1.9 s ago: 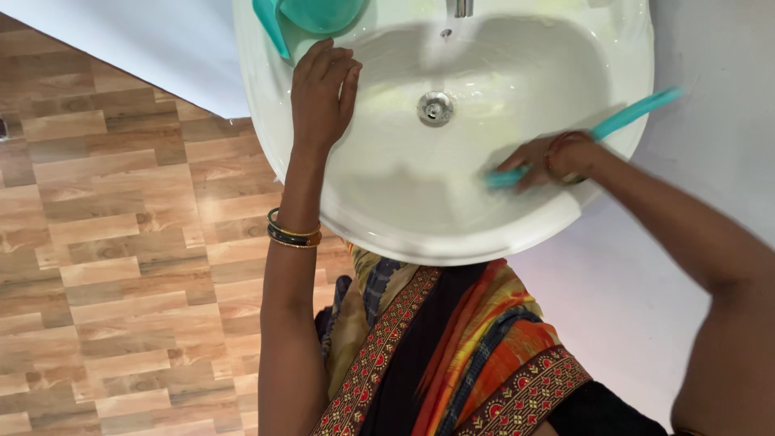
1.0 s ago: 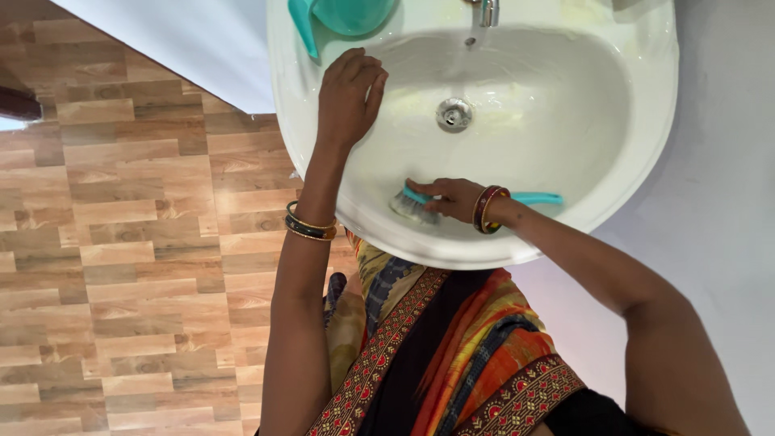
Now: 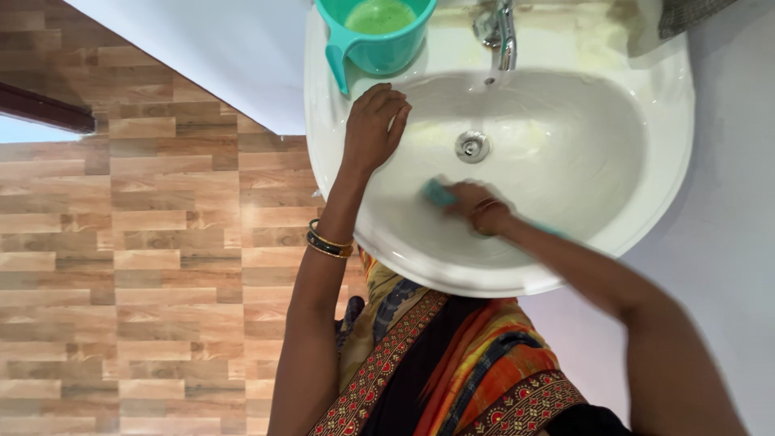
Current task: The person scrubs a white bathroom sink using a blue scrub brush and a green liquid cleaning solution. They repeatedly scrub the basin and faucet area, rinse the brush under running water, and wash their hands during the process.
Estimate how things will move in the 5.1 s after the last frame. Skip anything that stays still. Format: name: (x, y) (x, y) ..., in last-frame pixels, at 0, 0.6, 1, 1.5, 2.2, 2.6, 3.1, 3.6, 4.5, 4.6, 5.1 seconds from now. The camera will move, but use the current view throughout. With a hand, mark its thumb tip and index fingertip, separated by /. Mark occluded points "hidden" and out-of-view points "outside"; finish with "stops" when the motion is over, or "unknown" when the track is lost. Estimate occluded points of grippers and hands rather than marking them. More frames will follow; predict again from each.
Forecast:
turquoise scrub brush: (494, 216) (461, 185) (579, 171) (661, 136) (603, 95) (608, 96) (561, 208) (538, 196) (515, 159) (510, 159) (549, 155)
left hand: (406, 109)/(404, 106) (404, 113)/(402, 110) (400, 111)/(399, 109) (399, 108)/(399, 105) (400, 108)/(401, 107) (403, 115)/(404, 114) (407, 121)/(408, 119) (466, 93)/(474, 72) outside outside outside
right hand: (439, 213)/(436, 180) (429, 160)/(428, 133) (538, 164)/(526, 122) (592, 152)/(589, 152) (547, 109)/(520, 102) (546, 118)/(522, 110) (502, 233)/(485, 204) (485, 190)/(474, 169) (490, 121)/(497, 105) (489, 121)/(496, 108) (505, 123)/(519, 102)

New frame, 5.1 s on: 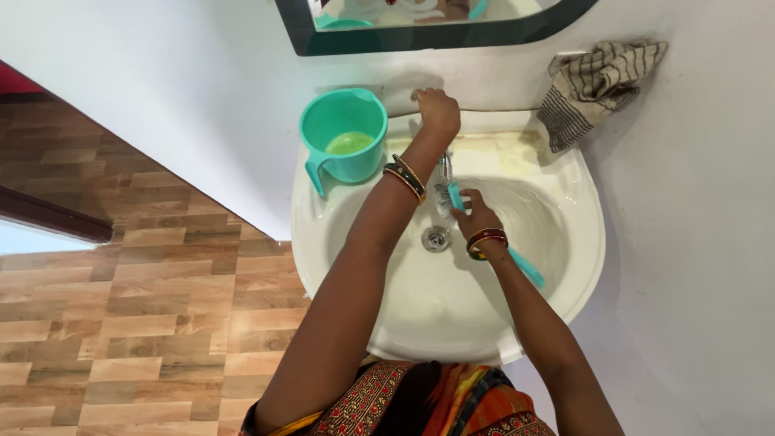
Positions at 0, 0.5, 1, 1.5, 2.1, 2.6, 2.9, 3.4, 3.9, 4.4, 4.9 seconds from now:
turquoise scrub brush: (493, 237) (570, 204) (527, 169) (507, 170) (555, 174) (555, 176) (542, 182) (548, 175) (540, 178) (551, 180) (560, 190)
left hand: (446, 114)/(442, 109) (433, 203)/(437, 179) (454, 178)/(464, 185) (456, 116)/(456, 95) (445, 102)/(439, 112) (438, 181)/(428, 194) (465, 185)/(448, 204) (473, 216)/(457, 214) (458, 214)/(468, 207) (457, 131)/(447, 135) (436, 134)/(446, 115)
right hand: (453, 210)/(465, 194) (533, 176)/(532, 155) (488, 152)/(492, 144) (466, 152)/(466, 145) (512, 158)/(509, 139) (517, 152)/(510, 137) (506, 160)/(499, 141) (515, 151)/(509, 132) (510, 160)/(513, 139) (517, 154)/(519, 144) (517, 156)/(524, 161)

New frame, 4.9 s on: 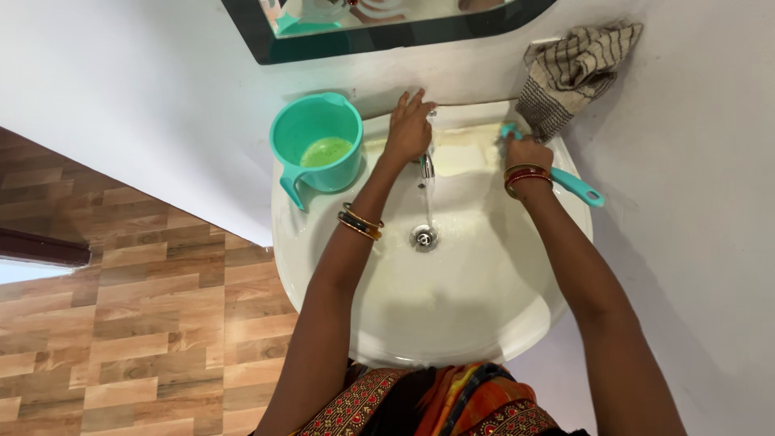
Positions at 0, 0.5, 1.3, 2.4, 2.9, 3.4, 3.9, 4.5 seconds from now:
turquoise scrub brush: (551, 172) (515, 184) (518, 165) (512, 160) (537, 154) (556, 176) (552, 183) (558, 173)
left hand: (423, 126)/(432, 106) (424, 121)/(439, 114) (417, 207)/(423, 192) (441, 194)/(427, 162) (438, 192)/(431, 164) (437, 196)/(429, 165) (438, 199)/(432, 165) (437, 203)/(430, 165)
right hand: (506, 142)/(513, 146) (481, 176)/(469, 148) (485, 141)/(486, 136) (478, 132)/(472, 125) (495, 129)/(499, 127) (517, 148)/(513, 136) (513, 154)/(510, 144) (519, 151)/(517, 136)

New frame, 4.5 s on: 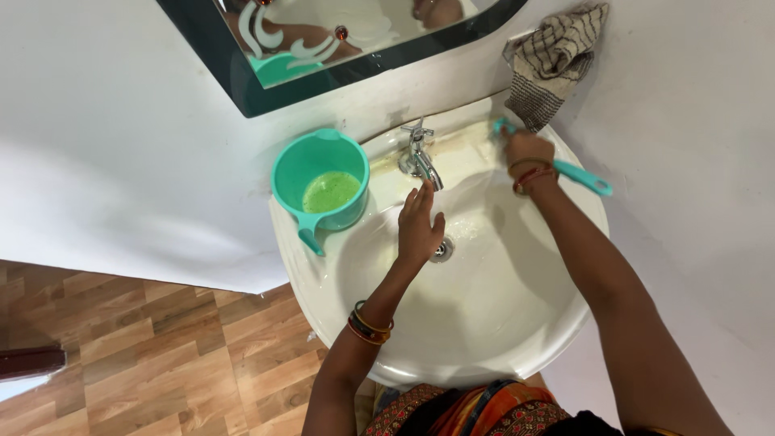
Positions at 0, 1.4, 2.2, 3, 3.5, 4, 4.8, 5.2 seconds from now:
turquoise scrub brush: (551, 162) (500, 181) (491, 167) (546, 145) (548, 147) (561, 165) (482, 177) (495, 170)
left hand: (441, 217)/(426, 181) (440, 223)/(427, 185) (440, 223)/(430, 184) (439, 228)/(432, 187) (442, 231)/(435, 188) (446, 230)/(431, 187) (446, 231)/(430, 190) (473, 216)/(458, 177)
right hand: (508, 148)/(502, 135) (442, 163)/(441, 163) (441, 162)/(432, 151) (512, 133)/(507, 115) (507, 140)/(496, 116) (521, 152)/(514, 123) (442, 163)/(431, 148) (467, 172)/(455, 145)

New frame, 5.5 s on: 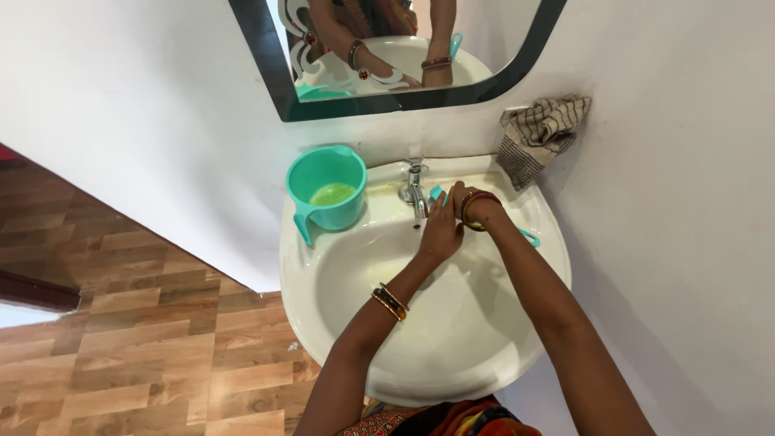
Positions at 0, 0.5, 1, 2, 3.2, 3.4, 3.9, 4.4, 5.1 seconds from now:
turquoise scrub brush: (484, 219) (475, 192) (478, 193) (509, 192) (483, 241) (491, 250) (410, 214) (399, 202) (381, 238)
teal plastic mug: (327, 188) (327, 188) (327, 188) (327, 188) (327, 188) (327, 188) (322, 191) (265, 198) (288, 196)
left hand: (460, 227)/(450, 188) (453, 192)/(448, 180) (455, 222)/(448, 191) (438, 238)/(436, 206) (379, 228)/(362, 209) (335, 213)/(303, 201) (286, 209)/(284, 212) (227, 235)/(223, 246) (252, 228)/(247, 237)
right hand: (459, 211)/(465, 193) (499, 229)/(491, 196) (468, 189)/(464, 184) (497, 187)/(497, 180) (470, 231)/(468, 222) (477, 236)/(475, 231) (398, 213)/(402, 206) (382, 197)/(385, 196) (371, 220)/(371, 216)

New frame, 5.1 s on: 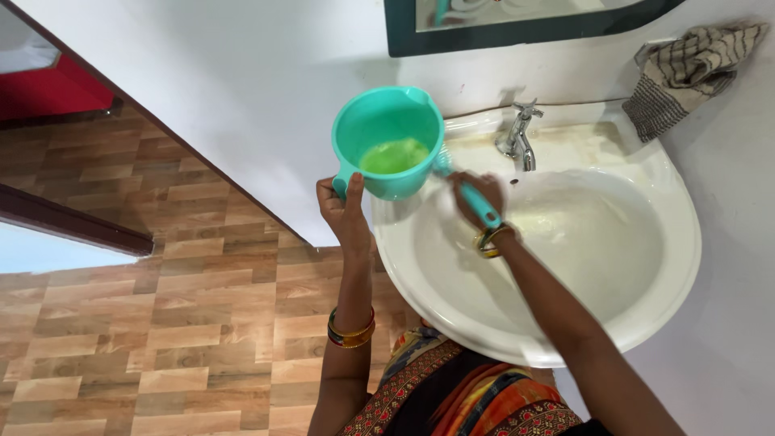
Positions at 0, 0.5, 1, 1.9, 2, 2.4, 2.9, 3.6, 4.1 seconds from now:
turquoise scrub brush: (466, 194) (494, 163) (487, 218) (533, 219) (545, 213) (551, 212) (553, 203) (566, 184) (482, 203)
teal plastic mug: (389, 143) (406, 120) (412, 110) (421, 125) stops
chrome cross tap handle: (528, 109) (528, 109) (528, 109) (528, 109) (528, 109) (508, 101) (507, 109) (516, 97) (524, 103)
left hand: (355, 176)/(347, 186) (379, 147)/(369, 157) (393, 138)/(385, 145) (499, 158)/(504, 138) (515, 135)/(518, 107) (505, 102)/(507, 107) (519, 99)/(496, 102) (509, 100)/(505, 96) (436, 238)/(420, 216)
right hand: (457, 175)/(456, 171) (481, 163)/(480, 160) (484, 212)/(482, 209) (523, 207)/(519, 204) (537, 204)/(532, 201) (542, 202)/(540, 197) (543, 205)/(540, 198) (552, 194)/(547, 187) (479, 209)/(474, 204)

